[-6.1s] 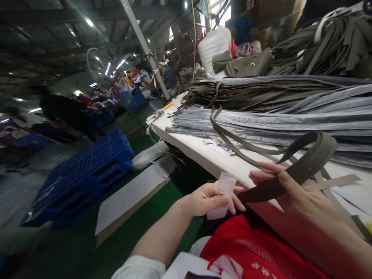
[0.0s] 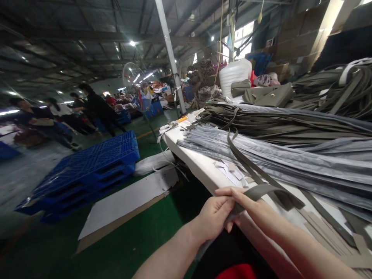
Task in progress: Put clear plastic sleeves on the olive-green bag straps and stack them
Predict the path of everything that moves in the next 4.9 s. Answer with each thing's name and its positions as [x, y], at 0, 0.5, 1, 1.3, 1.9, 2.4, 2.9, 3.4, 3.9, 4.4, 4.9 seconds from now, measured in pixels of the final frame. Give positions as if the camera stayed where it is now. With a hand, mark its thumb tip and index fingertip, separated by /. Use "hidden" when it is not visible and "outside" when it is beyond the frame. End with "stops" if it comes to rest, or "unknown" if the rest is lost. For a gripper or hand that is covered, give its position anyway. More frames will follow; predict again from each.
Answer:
olive-green bag strap: [262, 191] [273, 186] [261, 197] [257, 189] [266, 194] [272, 188] [262, 194] [265, 185] [276, 180] [281, 175] [283, 180]
clear plastic sleeve: [209, 242] [237, 215] [235, 226] [237, 215] [239, 219] [244, 216] [239, 220] [250, 205] [258, 194] [259, 191] [258, 196]
left hand: [233, 200]/[237, 220] [242, 195]/[245, 214] [240, 205]/[243, 221] [238, 200]/[237, 220] [243, 199]/[248, 216] [248, 197]/[248, 216] [249, 196]/[248, 213] [260, 185]/[261, 204] [271, 175]/[266, 193] [284, 166]/[276, 184] [291, 167]/[281, 185]
right hand: [235, 187]/[223, 193] [240, 183]/[229, 188] [272, 165]/[255, 168] [239, 189]/[224, 192] [267, 170]/[253, 169] [280, 159]/[260, 165] [269, 169]/[251, 175] [257, 174]/[238, 182] [285, 156]/[260, 163] [294, 151]/[267, 162] [306, 149]/[276, 157]

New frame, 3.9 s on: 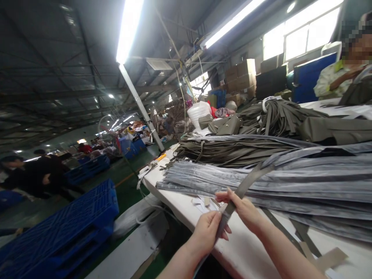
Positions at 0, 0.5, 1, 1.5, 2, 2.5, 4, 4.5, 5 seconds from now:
olive-green bag strap: [228, 213] [233, 205] [233, 212] [237, 210] [243, 213] [230, 220] [178, 220] [252, 173] [266, 176]
clear plastic sleeve: [218, 232] [220, 228] [218, 236] [219, 237] [222, 236] [225, 227] [178, 220] [252, 173] [266, 176]
left hand: [222, 210]/[228, 227] [230, 199]/[235, 214] [233, 199]/[237, 214] [241, 192]/[246, 210] [246, 198]/[248, 215] [246, 186]/[249, 201] [135, 165]/[142, 166] [134, 163]/[136, 165] [171, 163]/[165, 160]
right hand: [225, 191]/[216, 198] [233, 183]/[223, 194] [238, 180]/[226, 189] [247, 176]/[233, 184] [276, 165]/[277, 159] [254, 173]/[249, 170] outside unknown

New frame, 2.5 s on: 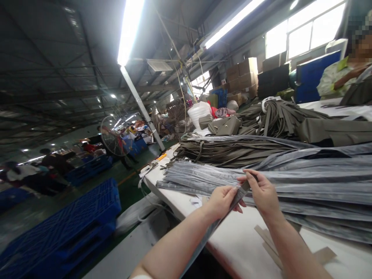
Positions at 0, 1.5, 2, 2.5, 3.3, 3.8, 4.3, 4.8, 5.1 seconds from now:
olive-green bag strap: [224, 219] [174, 218] [249, 174] [262, 177] hidden hidden hidden hidden hidden
clear plastic sleeve: [218, 225] [174, 218] [249, 174] [262, 177] hidden hidden hidden hidden hidden
left hand: [239, 186]/[242, 201] [136, 165]/[142, 167] [135, 163]/[137, 165] [171, 163]/[164, 160] [248, 234]/[241, 209] [247, 233]/[241, 211] [247, 233]/[242, 213] stops
right hand: [247, 174]/[244, 171] outside unknown

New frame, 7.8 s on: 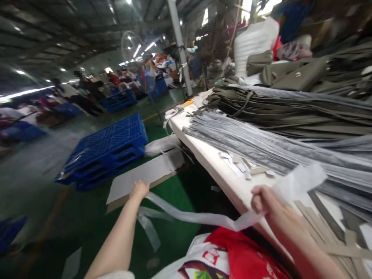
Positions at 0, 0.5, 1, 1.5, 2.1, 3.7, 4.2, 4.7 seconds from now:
clear plastic sleeve: [195, 218] [251, 214] [263, 209] [287, 229] [289, 221] hidden hidden [253, 176]
left hand: [160, 176]/[158, 175] [267, 199]/[263, 204] [266, 197]/[263, 211] [281, 230]/[290, 243] [285, 227]/[294, 237] unknown

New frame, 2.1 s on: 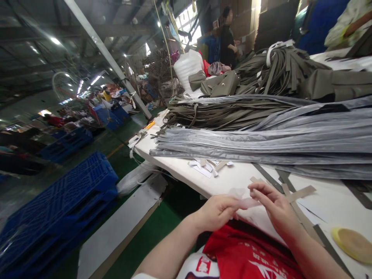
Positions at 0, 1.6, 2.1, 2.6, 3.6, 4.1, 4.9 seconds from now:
clear plastic sleeve: [243, 200] hidden hidden [216, 172] [195, 188] [191, 186] [185, 234]
olive-green bag strap: hidden hidden hidden [243, 121] [246, 171] [259, 174] [231, 197]
right hand: [254, 194]/[250, 192] [233, 124]/[233, 122] [236, 122]/[232, 122] [247, 124]/[246, 123] unknown

